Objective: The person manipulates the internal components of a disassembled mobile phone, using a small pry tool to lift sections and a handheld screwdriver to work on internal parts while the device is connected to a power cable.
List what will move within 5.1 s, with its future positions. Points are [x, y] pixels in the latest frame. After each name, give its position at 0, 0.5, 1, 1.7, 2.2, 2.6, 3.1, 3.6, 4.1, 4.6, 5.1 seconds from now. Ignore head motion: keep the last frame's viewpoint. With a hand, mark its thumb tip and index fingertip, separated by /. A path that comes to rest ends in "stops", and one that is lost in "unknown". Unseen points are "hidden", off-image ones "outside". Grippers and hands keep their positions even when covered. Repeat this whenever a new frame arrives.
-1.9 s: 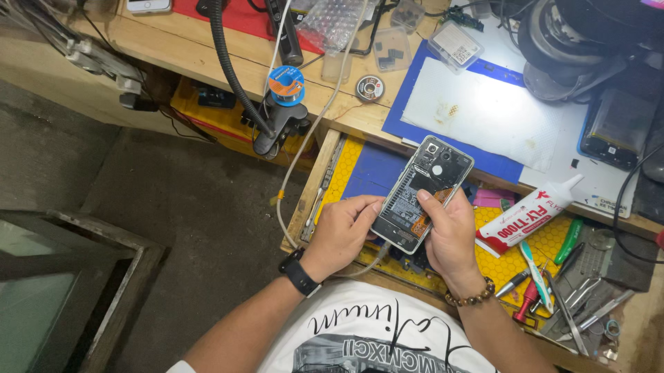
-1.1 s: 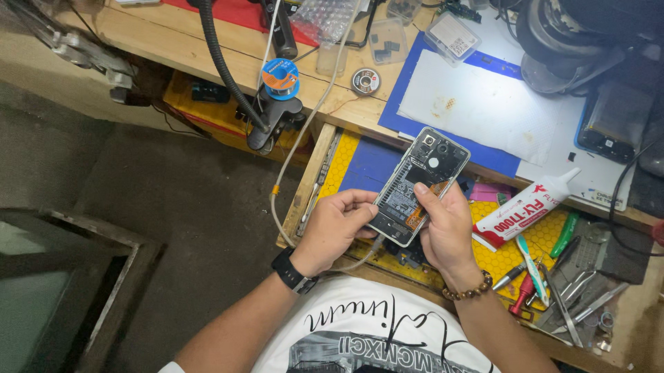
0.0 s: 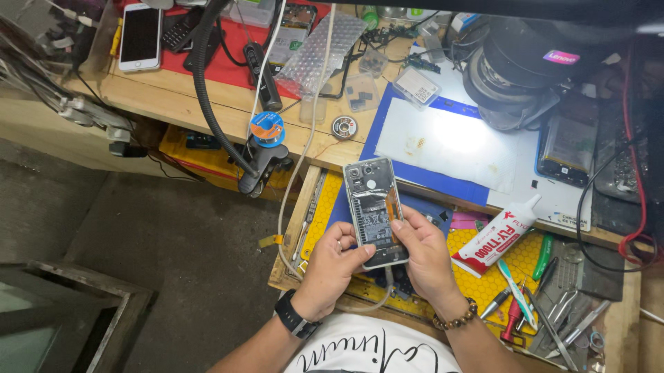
opened smartphone with exposed battery: [377, 213] [373, 212] [383, 216] [397, 219] [395, 220] [396, 217] [387, 220] [381, 207] [383, 214] stops
metal tweezers used for prying: [550, 327] [550, 327] [550, 327] [550, 327] [579, 342] [568, 337] [575, 331] [477, 287] [465, 294] [460, 304] [457, 304]
white charging cable with yellow strap: [280, 225] [296, 222] [308, 223] [311, 223] [313, 222] [312, 224] [300, 230] stops
left hand: [372, 246]/[367, 234] [371, 224]/[370, 207] [371, 199]/[384, 188] [390, 199]/[411, 198] [386, 201]/[410, 196] [391, 201]/[414, 196] [391, 201]/[402, 194] [383, 193]/[394, 182] [374, 197]/[388, 177] [370, 192]/[385, 171] [372, 190]/[386, 172]
right hand: [396, 222]/[385, 205] [397, 233]/[389, 216] [509, 291]/[512, 267] [624, 347]/[630, 341] [601, 330]/[613, 330] [593, 318]/[603, 323] [596, 300]/[582, 290] [453, 267]/[449, 255] [450, 267]/[448, 257] [445, 275]/[449, 265] [443, 274]/[446, 263]

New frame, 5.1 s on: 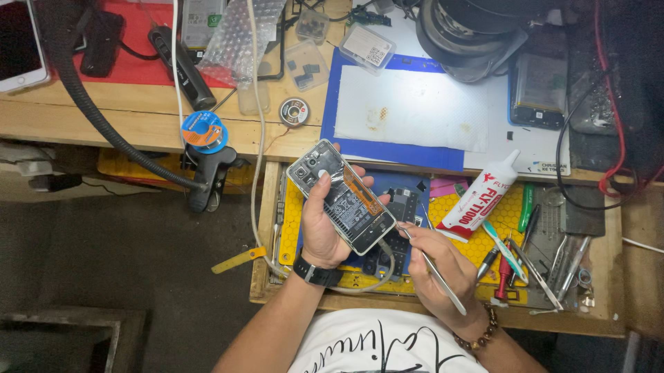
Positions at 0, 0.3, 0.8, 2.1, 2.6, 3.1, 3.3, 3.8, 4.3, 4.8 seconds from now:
left hand: [324, 174]/[338, 149] [321, 173]/[338, 147] [318, 173]/[338, 148] [311, 171]/[336, 147] [312, 170]/[336, 146] [310, 170]/[335, 145] [311, 169]/[335, 145] [311, 169]/[335, 145] [312, 170]/[336, 145] [309, 168]/[348, 161]
right hand: [414, 249]/[415, 238] [416, 246]/[417, 237] [415, 247]/[415, 239] [417, 249]/[416, 239] [405, 251]/[407, 240] [410, 246]/[407, 237] [408, 247]/[406, 237] [405, 246]/[405, 234] [405, 244]/[406, 233] [401, 241]/[401, 230]

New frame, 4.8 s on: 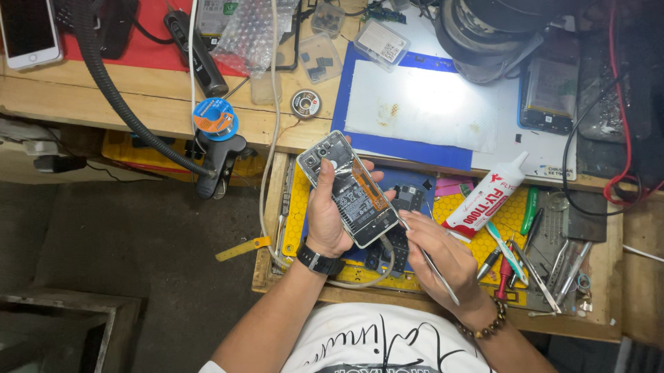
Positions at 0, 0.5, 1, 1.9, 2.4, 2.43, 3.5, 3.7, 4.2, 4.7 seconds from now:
metal tweezers used for prying: [432, 264] [429, 259] [420, 248] [407, 229] [409, 228] [410, 229] [406, 226] [409, 228] [398, 214] [392, 205]
right hand: [410, 240]/[411, 229] [407, 235]/[406, 223] [397, 225]/[396, 216] [382, 206]/[381, 198] [383, 206]/[383, 197] [385, 208]/[384, 199] [383, 206]/[381, 196] [384, 209]/[382, 200] [375, 193]/[370, 183] [369, 185]/[365, 176]

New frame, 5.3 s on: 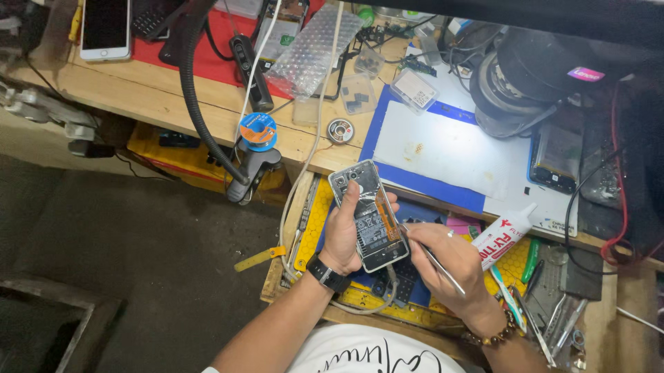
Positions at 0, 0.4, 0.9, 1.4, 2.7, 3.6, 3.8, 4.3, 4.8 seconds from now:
metal tweezers used for prying: [436, 263] [435, 266] [422, 238] [414, 219] [409, 218] [450, 281] [449, 279] hidden hidden
left hand: [348, 183]/[381, 187] [347, 182]/[383, 190] [347, 181]/[385, 192] [348, 182]/[380, 184] [320, 175]/[371, 169] [322, 177]/[379, 178] [325, 178]/[380, 181] [326, 179]/[381, 182] [332, 180]/[378, 177]
right hand: [412, 240]/[411, 230] [409, 242]/[410, 231] [400, 216]/[401, 207] [393, 200]/[392, 192] [391, 193]/[390, 187] [443, 303]/[462, 306] [448, 308]/[467, 309] [407, 218]/[410, 212] [391, 190]/[397, 191]

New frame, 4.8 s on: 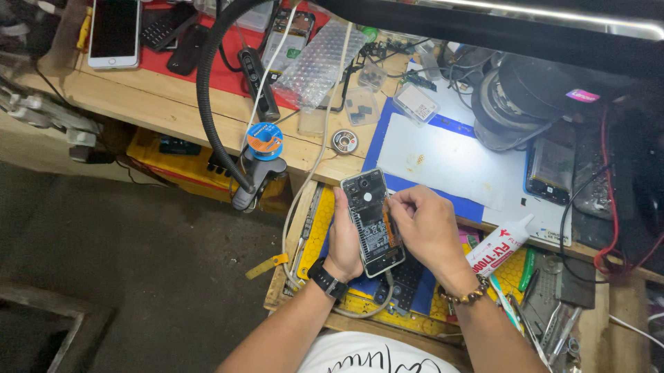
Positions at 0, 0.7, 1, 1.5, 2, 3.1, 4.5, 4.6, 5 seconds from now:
opened smartphone with exposed battery: [372, 223] [377, 225] [375, 225] [377, 226] [382, 230] [382, 231] [391, 236] [390, 236] [385, 233]
left hand: [336, 189]/[379, 187] [349, 194]/[388, 195] [337, 190]/[384, 192] [344, 193]/[396, 198] [363, 205]/[402, 209] [352, 200]/[399, 208] [386, 223]/[401, 204] [378, 217]/[402, 211] [354, 203]/[405, 212]
right hand: [392, 200]/[398, 201] [391, 203]/[401, 205] [397, 208]/[404, 206] [401, 207]/[401, 209] [403, 206]/[409, 208] [407, 217]/[411, 221] [408, 217]/[414, 216] [410, 216]/[414, 216] [415, 214]/[413, 212]

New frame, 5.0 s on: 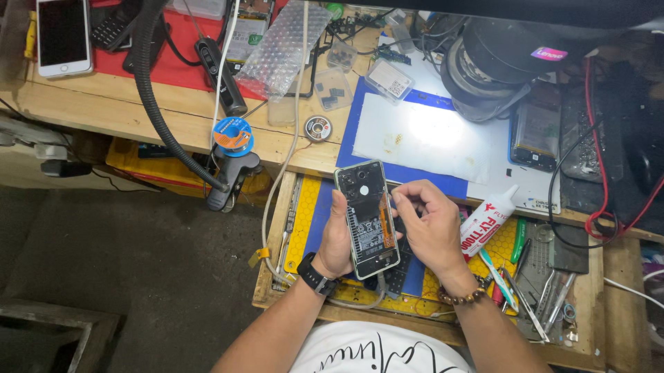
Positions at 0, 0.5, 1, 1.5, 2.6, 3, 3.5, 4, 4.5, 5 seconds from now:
white charging cable with yellow strap: [264, 233] [263, 233] [261, 234] [265, 233] [263, 233] [265, 231] [271, 229] [271, 229] [285, 232] [296, 231]
left hand: [331, 192]/[387, 195] [349, 200]/[388, 194] [358, 209]/[384, 192] [373, 219]/[386, 191] [330, 189]/[393, 194] [336, 186]/[390, 196] [327, 182]/[379, 187] [337, 188]/[381, 190] [361, 197]/[384, 191] [376, 203]/[379, 177]
right hand: [397, 197]/[395, 195] [392, 194]/[388, 197] [392, 194]/[390, 196] [392, 195]/[395, 195] [402, 199]/[398, 190] [401, 218]/[394, 200] [394, 235]/[385, 234] [396, 223]/[386, 224] [396, 213]/[385, 217] [395, 209]/[385, 214]

